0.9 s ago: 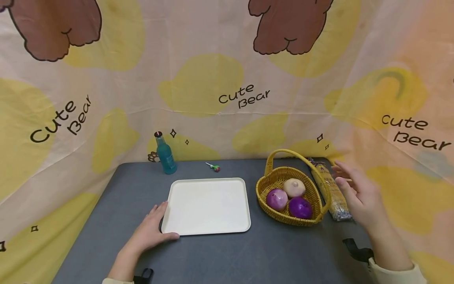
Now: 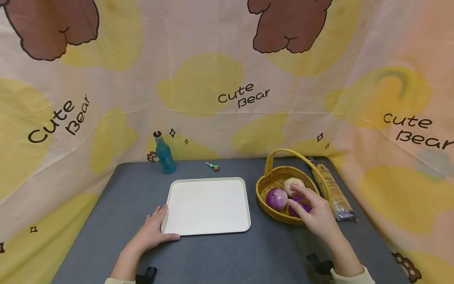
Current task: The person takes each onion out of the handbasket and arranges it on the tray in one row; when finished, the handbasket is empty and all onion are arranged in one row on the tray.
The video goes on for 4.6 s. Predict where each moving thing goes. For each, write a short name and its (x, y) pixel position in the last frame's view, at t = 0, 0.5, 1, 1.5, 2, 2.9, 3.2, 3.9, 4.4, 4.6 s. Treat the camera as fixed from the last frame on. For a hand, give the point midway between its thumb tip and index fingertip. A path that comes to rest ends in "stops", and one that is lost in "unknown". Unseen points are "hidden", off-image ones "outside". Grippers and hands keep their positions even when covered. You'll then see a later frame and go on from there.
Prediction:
dark purple onion: (299, 207) (299, 207) (298, 206) (295, 204) (293, 201) (288, 191) (280, 188) (263, 182) (252, 182) (246, 182)
right hand: (287, 196) (287, 197) (290, 199) (292, 201) (289, 198) (282, 188) (275, 184) (259, 181) (248, 182) (242, 182)

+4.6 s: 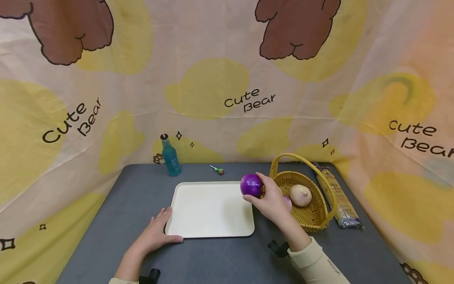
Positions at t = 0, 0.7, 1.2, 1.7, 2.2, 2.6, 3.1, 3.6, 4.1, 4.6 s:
dark purple onion: (251, 185) (238, 187) (230, 189) (221, 191) (212, 193) (204, 192) (193, 196) (186, 200) (183, 202) (185, 204)
right hand: (247, 185) (234, 186) (226, 188) (216, 190) (207, 191) (200, 192) (189, 194) (182, 199) (179, 201) (182, 198)

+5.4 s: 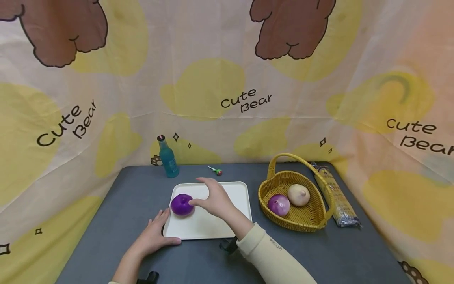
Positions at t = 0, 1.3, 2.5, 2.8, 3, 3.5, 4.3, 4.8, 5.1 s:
light purple onion: (279, 205) (279, 205) (278, 205) (277, 204) (277, 204) (278, 202) (279, 195) (265, 194) (255, 195)
right hand: (190, 190) (239, 187) (275, 198) (274, 199) (275, 199) (275, 195) (278, 192) (265, 193) (256, 196)

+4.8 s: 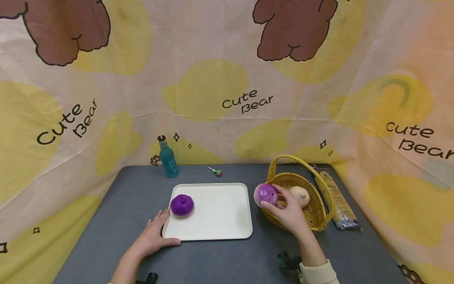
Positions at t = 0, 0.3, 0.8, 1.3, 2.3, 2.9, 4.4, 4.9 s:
light purple onion: (265, 196) (256, 196) (244, 198) (233, 198) (216, 200) (213, 203) stops
right hand: (265, 195) (256, 197) (242, 198) (231, 196) (215, 197) (210, 200) (209, 199) (214, 195)

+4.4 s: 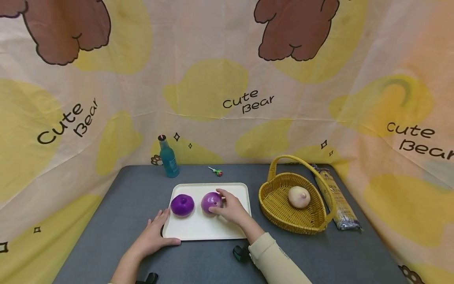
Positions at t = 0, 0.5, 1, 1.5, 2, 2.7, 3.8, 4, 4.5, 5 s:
right hand: (210, 199) (215, 195) (228, 189) (246, 189) (259, 187) (281, 186) (292, 190) (293, 191) (294, 191) (291, 189)

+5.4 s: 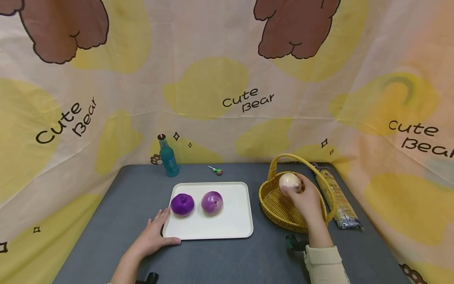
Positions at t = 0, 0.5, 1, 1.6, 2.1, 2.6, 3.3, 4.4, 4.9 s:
white onion: (289, 184) (285, 182) (275, 181) (256, 185) (246, 189) (237, 195) (236, 200) stops
right hand: (288, 179) (283, 178) (272, 180) (253, 185) (242, 187) (233, 192) (231, 198) stops

